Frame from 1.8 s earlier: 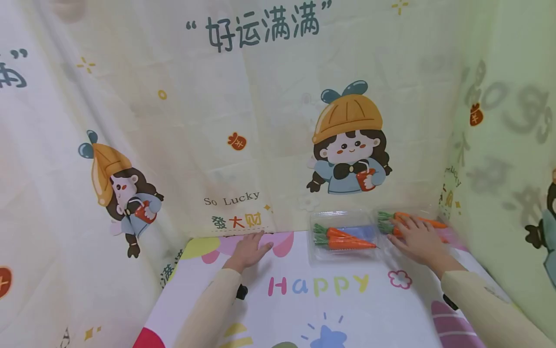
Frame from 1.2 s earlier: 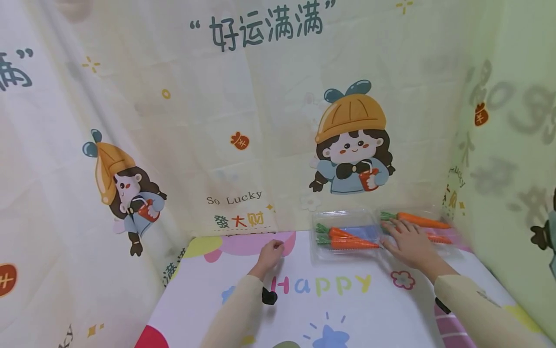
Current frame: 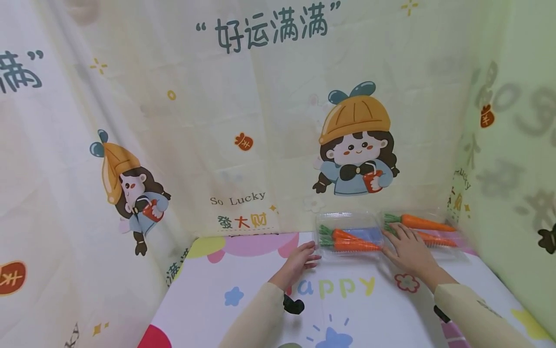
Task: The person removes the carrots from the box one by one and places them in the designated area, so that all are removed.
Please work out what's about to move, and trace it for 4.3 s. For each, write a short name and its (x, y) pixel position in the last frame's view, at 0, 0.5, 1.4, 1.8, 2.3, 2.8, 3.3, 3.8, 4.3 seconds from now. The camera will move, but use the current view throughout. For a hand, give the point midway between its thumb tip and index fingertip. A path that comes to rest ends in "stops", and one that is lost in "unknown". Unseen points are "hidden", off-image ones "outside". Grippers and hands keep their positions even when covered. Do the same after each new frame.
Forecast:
clear plastic clamshell box: (349, 238) (349, 239) (348, 247) (345, 253) (341, 261) (340, 265) (338, 271) stops
orange toy carrot with green top: (349, 246) (349, 248) (348, 257) (344, 263) (341, 272) (340, 276) (338, 281) stops
orange toy carrot with green top: (347, 237) (347, 238) (344, 247) (341, 252) (339, 260) (337, 265) (336, 270) stops
left hand: (315, 248) (315, 251) (309, 259) (304, 265) (301, 276) (301, 286) (300, 293) (300, 297) (301, 297)
right hand: (384, 242) (382, 245) (379, 255) (378, 261) (380, 268) (382, 277) (383, 286) (384, 292) (385, 294)

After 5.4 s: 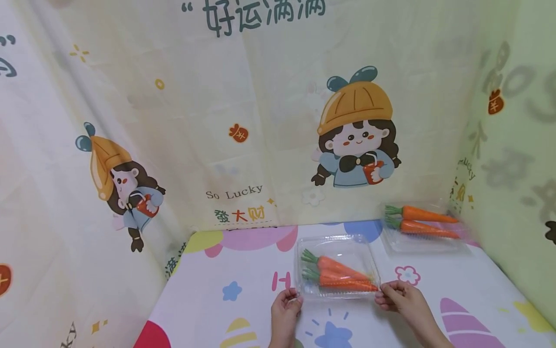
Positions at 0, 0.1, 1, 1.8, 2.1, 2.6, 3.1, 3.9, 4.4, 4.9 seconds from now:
orange toy carrot with green top: (338, 279) (338, 279) (338, 279) (338, 279) (338, 279) (338, 282) (340, 290) (342, 301) stops
orange toy carrot with green top: (335, 267) (335, 267) (335, 267) (335, 267) (335, 267) (336, 269) (337, 275) (339, 285) stops
left hand: (300, 298) (300, 298) (296, 282) (300, 264) (295, 254) (290, 241) (288, 237) (289, 239) (292, 246) (294, 249)
right hand: (383, 291) (384, 292) (385, 288) (384, 275) (380, 272) (374, 269) (375, 274) (378, 286) (381, 293) (381, 293)

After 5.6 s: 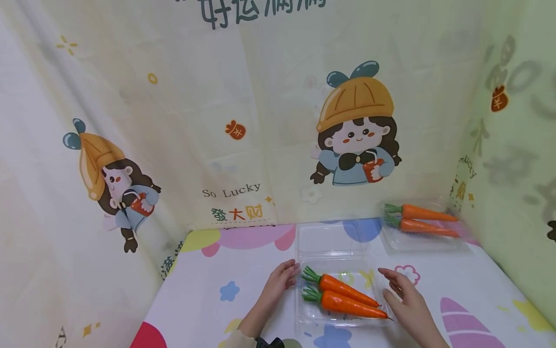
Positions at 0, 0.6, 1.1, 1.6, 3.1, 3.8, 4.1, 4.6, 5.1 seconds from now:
orange toy carrot with green top: (341, 304) (341, 304) (341, 304) (342, 303) (342, 303) (343, 297) (348, 285) (359, 267) (371, 270)
left hand: (294, 266) (293, 282) (296, 288) (298, 294) stops
right hand: (382, 282) (350, 313) (342, 316) (339, 315) (331, 311) (334, 303) (339, 283) (355, 255) (373, 254)

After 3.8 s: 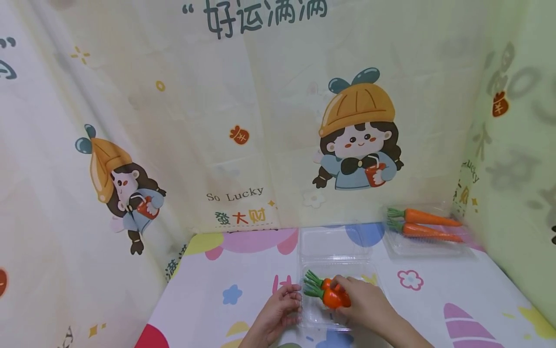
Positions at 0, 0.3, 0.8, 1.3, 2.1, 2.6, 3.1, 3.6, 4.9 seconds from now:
orange toy carrot with green top: (345, 301) (350, 288) (361, 270) (373, 274) (397, 290) (400, 300) stops
right hand: (335, 306) (341, 286) (357, 258) (375, 258) (397, 271) (398, 283) (397, 286) (400, 283) (356, 288)

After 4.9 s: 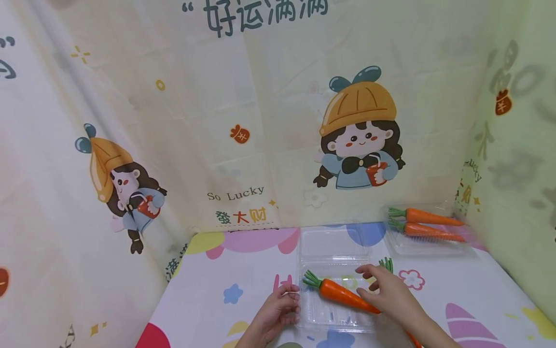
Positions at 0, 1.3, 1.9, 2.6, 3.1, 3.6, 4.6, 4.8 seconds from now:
orange toy carrot with green top: (341, 293) (341, 293) (341, 293) (341, 293) (340, 292) (336, 287) (333, 278) (336, 280)
right hand: (357, 288) (342, 306) (335, 298) (324, 295) (322, 291) (322, 284) (331, 257) (334, 258)

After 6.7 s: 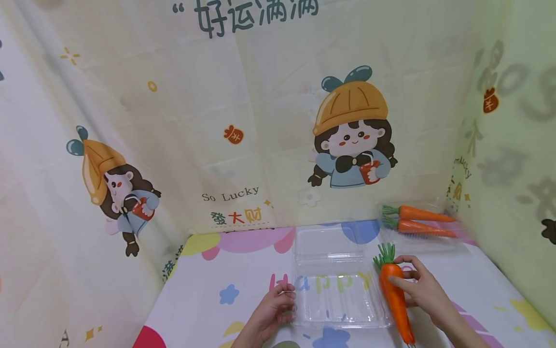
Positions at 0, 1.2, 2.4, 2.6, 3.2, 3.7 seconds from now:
clear plastic clamshell box: (337, 280) (337, 280) (325, 280) (318, 280) (301, 280) (288, 281)
orange toy carrot with green top: (395, 294) (414, 299) stops
left hand: (294, 298) (295, 296) (282, 293) (276, 294) (259, 298) (248, 299)
right hand: (394, 273) (413, 284) (421, 280) (425, 280) (438, 279) (453, 281)

